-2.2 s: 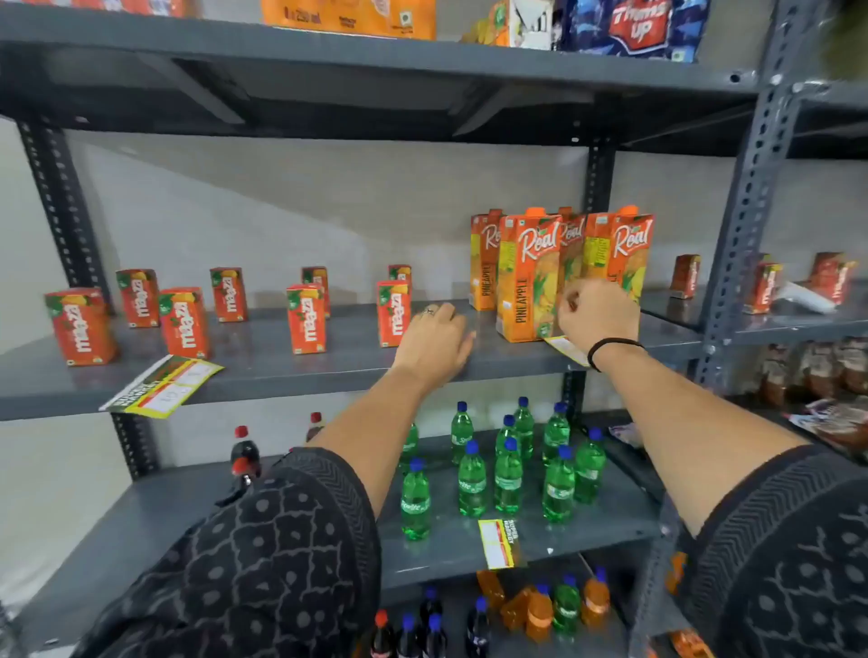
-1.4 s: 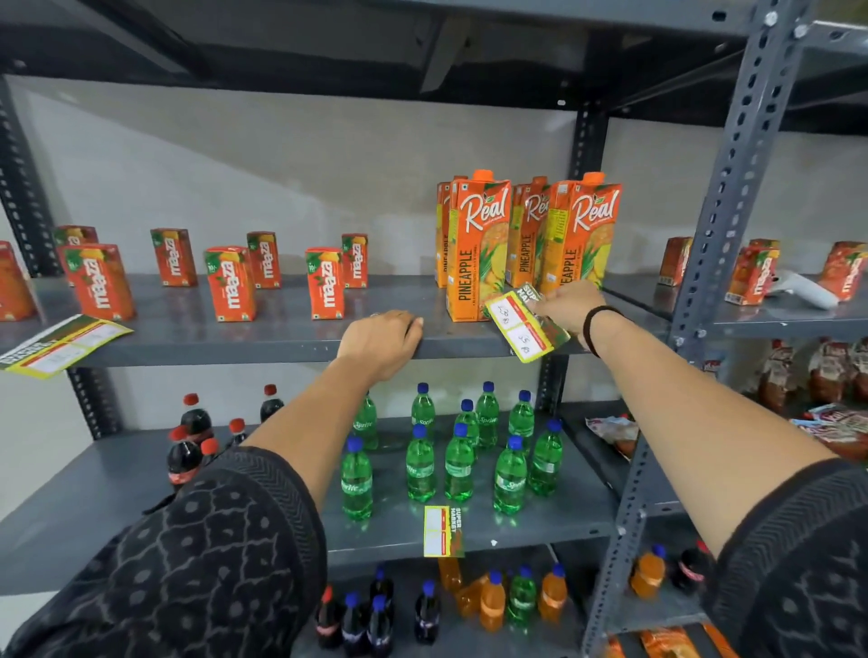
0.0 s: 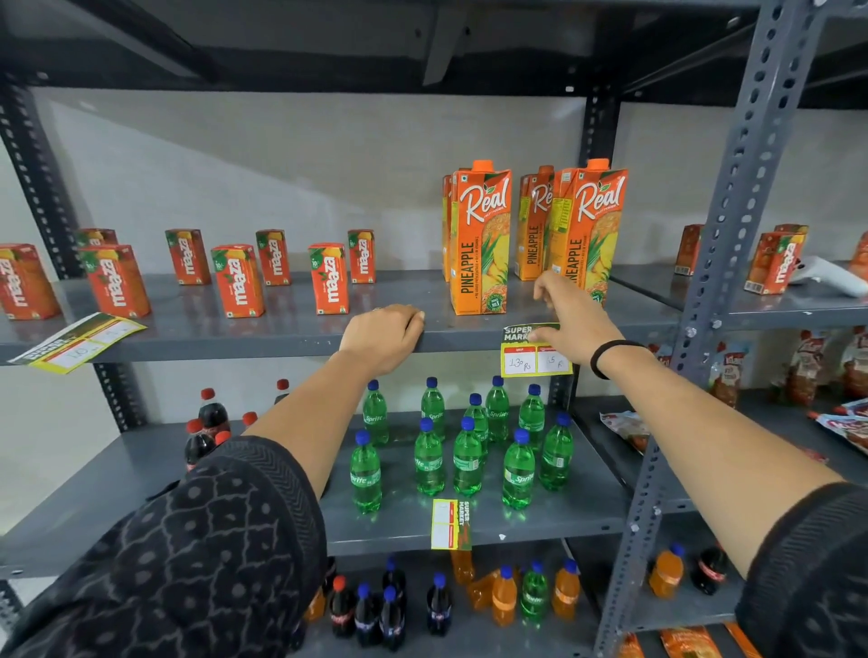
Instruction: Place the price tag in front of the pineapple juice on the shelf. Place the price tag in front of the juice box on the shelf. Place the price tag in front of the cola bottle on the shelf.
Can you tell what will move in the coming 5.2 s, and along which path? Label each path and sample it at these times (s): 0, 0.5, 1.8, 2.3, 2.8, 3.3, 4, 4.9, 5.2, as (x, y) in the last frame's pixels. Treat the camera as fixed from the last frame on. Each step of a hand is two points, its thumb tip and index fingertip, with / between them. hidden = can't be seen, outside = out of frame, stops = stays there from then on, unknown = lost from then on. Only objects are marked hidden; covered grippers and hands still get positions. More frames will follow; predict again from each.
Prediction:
yellow supermarket price tag (10/9): (80, 342) (80, 342) (91, 356) (99, 362) (105, 368) (112, 371) stops
yellow supermarket price tag: hidden hidden (78, 540) (78, 540) (78, 540) (78, 540) (78, 540) (176, 552) (179, 554)
left hand: (419, 310)/(412, 324) (411, 315)/(406, 325) outside/(17, 321) outside/(17, 324) outside/(15, 326) outside/(15, 325) outside/(13, 324) (95, 547)/(110, 516) (104, 554)/(120, 524)
right hand: (527, 339)/(538, 303) (515, 331)/(498, 316) (69, 337)/(54, 336) (66, 343)/(66, 335) (79, 352)/(87, 329) (95, 350)/(103, 313) (80, 353)/(127, 328) (188, 533)/(161, 531) (181, 531)/(175, 532)

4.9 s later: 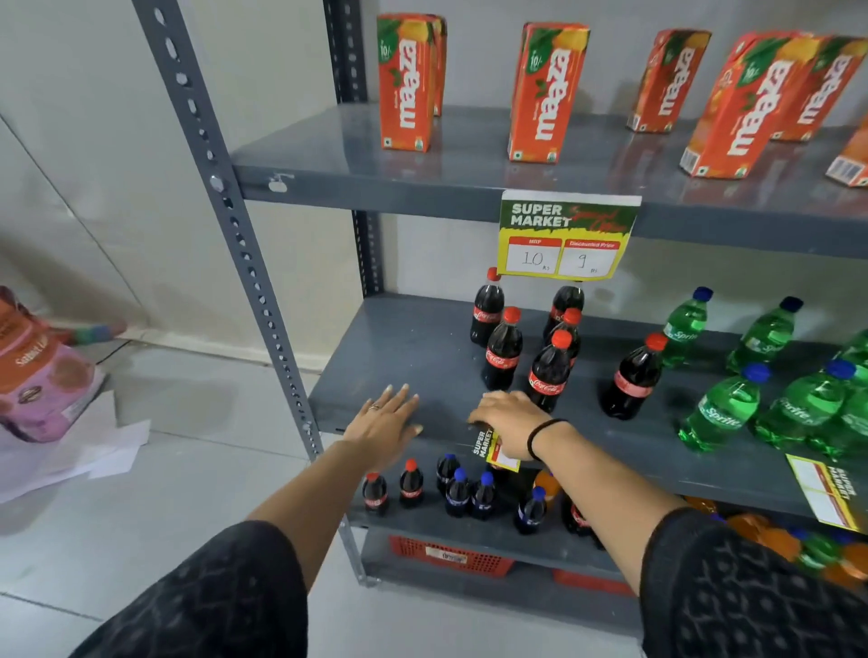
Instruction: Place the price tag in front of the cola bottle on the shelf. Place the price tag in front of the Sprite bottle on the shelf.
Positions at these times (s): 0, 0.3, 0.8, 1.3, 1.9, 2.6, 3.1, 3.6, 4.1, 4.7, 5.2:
yellow supermarket price tag: (498, 449) (499, 451) (520, 476) (520, 472) (517, 468) (521, 469) (513, 467) stops
yellow supermarket price tag: (826, 491) (826, 491) (826, 491) (826, 491) (826, 491) (826, 491) (826, 491) (813, 491) outside outside (851, 530)
left hand: (417, 425)/(415, 393) (420, 431)/(417, 401) (430, 420)/(422, 397) (445, 436)/(441, 402) (444, 435)/(442, 402) (452, 422)/(454, 407) (661, 464)/(655, 451) (683, 464)/(685, 453) (691, 461)/(684, 451) stops
right hand: (509, 433)/(471, 421) (497, 426)/(489, 426) (520, 468)/(518, 461) (528, 470)/(531, 468) (526, 470)/(544, 456) (530, 476)/(549, 454) (862, 511)/(863, 510) (845, 492)/(867, 497) outside outside outside

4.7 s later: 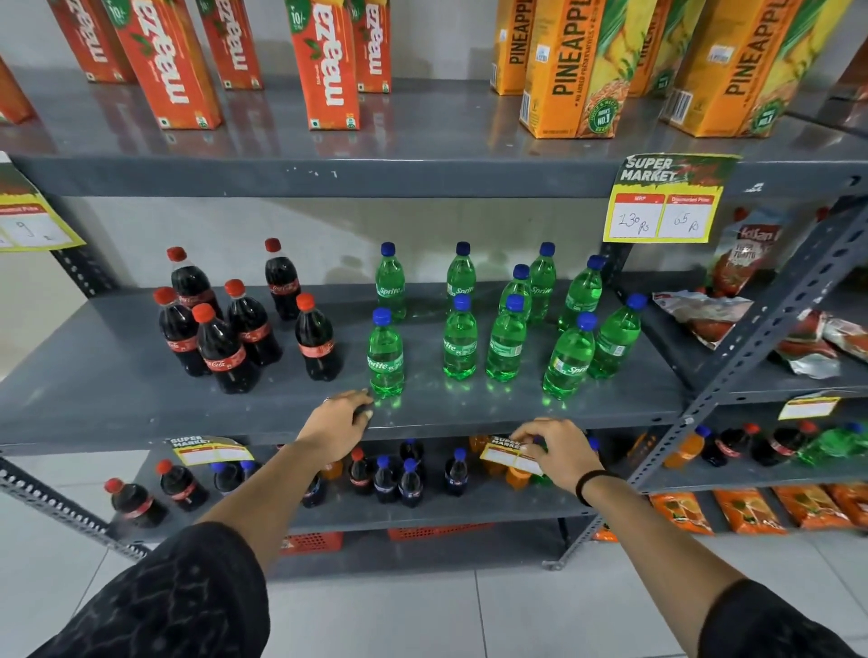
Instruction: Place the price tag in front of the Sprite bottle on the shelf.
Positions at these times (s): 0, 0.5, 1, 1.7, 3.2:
yellow supermarket price tag: (515, 454) (501, 438) stops
right hand: (525, 447)/(512, 443) (518, 431)/(504, 409) (516, 427)/(501, 396) (516, 428)/(499, 390) (504, 430)/(513, 393)

